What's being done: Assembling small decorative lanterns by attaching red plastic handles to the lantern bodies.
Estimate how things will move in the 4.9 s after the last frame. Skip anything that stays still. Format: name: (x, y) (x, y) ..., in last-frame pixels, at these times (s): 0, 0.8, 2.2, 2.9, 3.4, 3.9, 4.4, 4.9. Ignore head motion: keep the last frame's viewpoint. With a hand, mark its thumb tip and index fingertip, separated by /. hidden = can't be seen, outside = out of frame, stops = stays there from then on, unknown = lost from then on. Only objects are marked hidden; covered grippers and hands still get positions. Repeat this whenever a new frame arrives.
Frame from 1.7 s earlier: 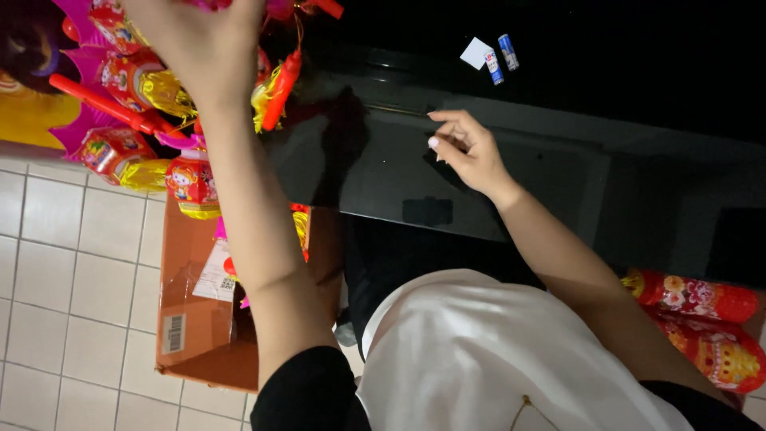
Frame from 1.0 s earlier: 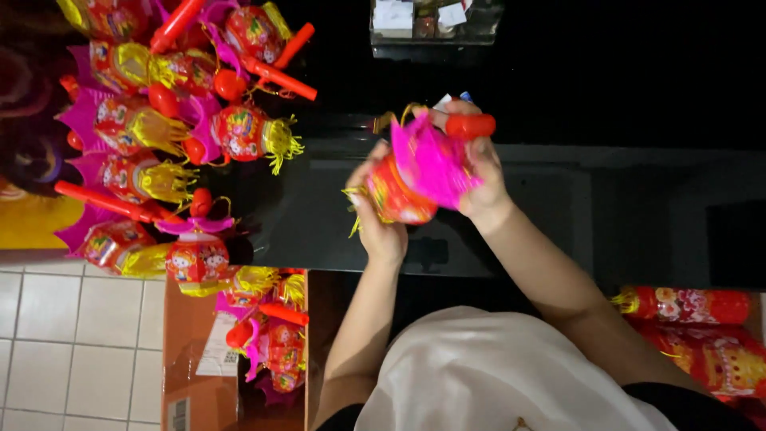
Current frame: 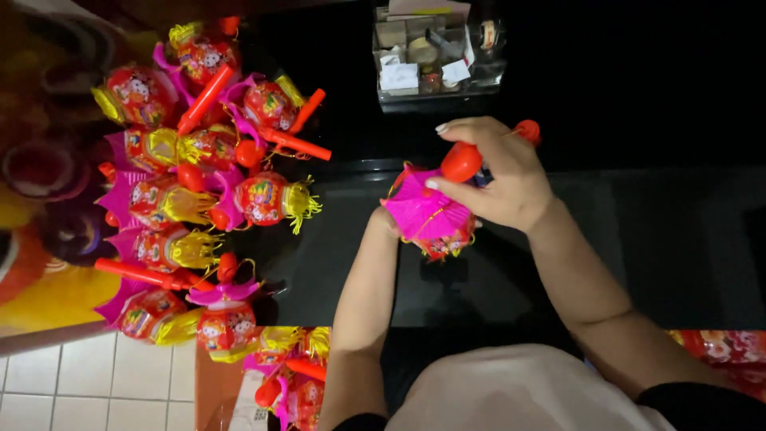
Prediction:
red lantern with pink roof and yellow tassel: (433, 218) (406, 199) (422, 209) (430, 206) (442, 215) (443, 219) stops
red plastic handle tube: (522, 135) (534, 137) (506, 208) (500, 211) (492, 217) (492, 224) (495, 219) (517, 202)
left hand: (384, 191)/(436, 122) (357, 209)/(394, 166) (407, 215)/(438, 178) (414, 224)/(441, 188) (430, 244)/(451, 201) (433, 256)/(452, 206) (432, 250)/(450, 203) (427, 246)/(451, 202)
right hand: (431, 183)/(443, 137) (503, 126)/(509, 133) (507, 199)/(484, 174) (503, 193)/(485, 169) (482, 236)/(464, 208) (474, 239)/(473, 244) (476, 229)/(479, 237) (532, 185)/(507, 194)

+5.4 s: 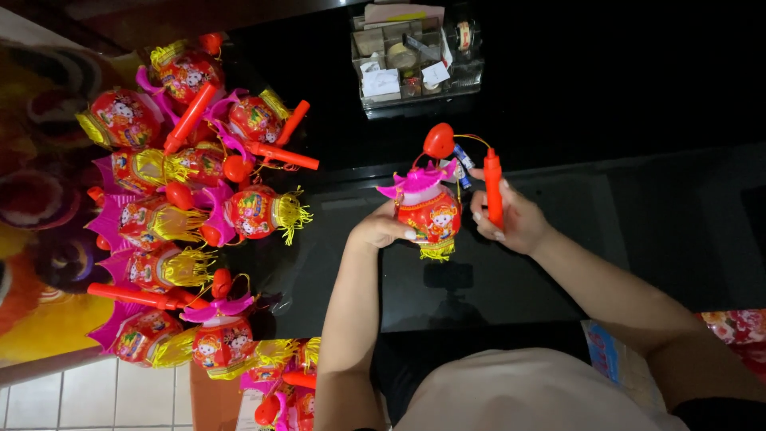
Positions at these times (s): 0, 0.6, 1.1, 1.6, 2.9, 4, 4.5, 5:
red lantern with pink roof and yellow tassel: (427, 213) (444, 217) (455, 218) (485, 211) (432, 236) (445, 243) (453, 263) (446, 249)
red plastic handle tube: (494, 194) (482, 206) (492, 200) (526, 182) (512, 233) (499, 231) (509, 240) (524, 233)
left hand: (418, 241)/(436, 195) (446, 256)/(461, 207) (438, 235)/(448, 205) (414, 194)/(423, 204) (439, 258)/(423, 229) (457, 272)/(439, 230) (476, 291)/(447, 239) (453, 281)/(441, 261)
right hand: (502, 183)/(470, 172) (462, 258)/(461, 191) (469, 248)/(467, 186) (527, 232)/(501, 176) (509, 227)/(500, 218) (495, 229)/(495, 219) (499, 246)/(503, 235) (507, 262)/(504, 257)

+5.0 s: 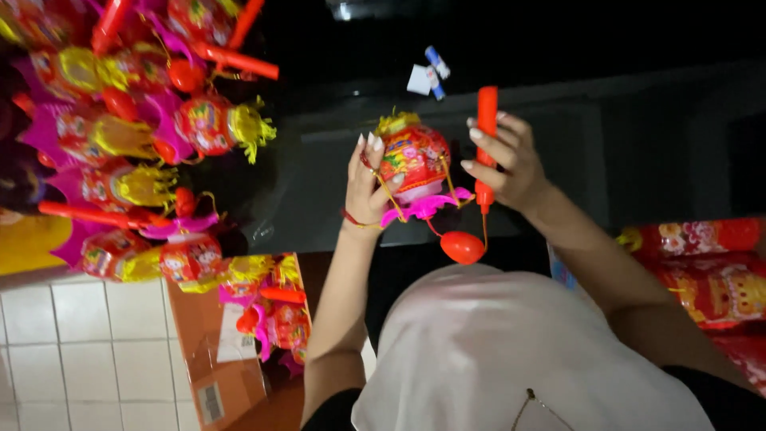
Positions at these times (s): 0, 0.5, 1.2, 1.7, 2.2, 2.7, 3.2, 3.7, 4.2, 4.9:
red lantern with pink roof and yellow tassel: (412, 165) (416, 167) (360, 167) (298, 110) stops
red plastic handle tube: (486, 141) (487, 147) (467, 135) (450, 133) (426, 118) (442, 117) (441, 120) (444, 113) (446, 108) (445, 118)
left hand: (416, 197)/(402, 174) (424, 207)/(397, 153) (372, 183)/(338, 158) (447, 164)/(434, 154) (414, 116)/(415, 95) (416, 120)/(413, 94) (411, 118)/(411, 98) (414, 115)/(412, 94) stops
right hand: (467, 173)/(464, 168) (476, 161)/(476, 138) (469, 125)/(454, 113) (448, 150)/(443, 121) (452, 128)/(442, 134) (458, 121)/(462, 127) (453, 132)/(458, 119) (460, 121)/(465, 103) (459, 117)/(466, 97) (464, 120)/(455, 107)

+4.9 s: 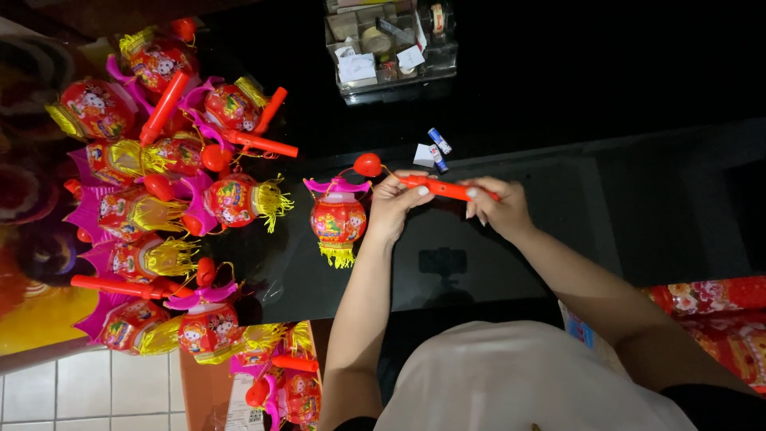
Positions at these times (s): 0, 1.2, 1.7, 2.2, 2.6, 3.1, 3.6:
red plastic handle tube: (452, 190) (390, 187) (405, 192) (413, 195) (420, 201) stops
blue and white AA battery: (438, 159) (438, 159) (441, 175) (456, 153) (448, 162) (449, 161) hidden
left hand: (429, 188)/(425, 172) (385, 167)/(386, 171) (407, 172)/(404, 179) (419, 180)/(411, 188) (430, 189)/(414, 193) (436, 193)/(418, 195) (431, 190)/(414, 194)
right hand: (470, 192)/(461, 180) (453, 169)/(458, 138) (432, 175)/(430, 162) (459, 153)/(465, 137) (452, 160)/(459, 143) (454, 157)/(460, 140) (445, 166)/(440, 157)

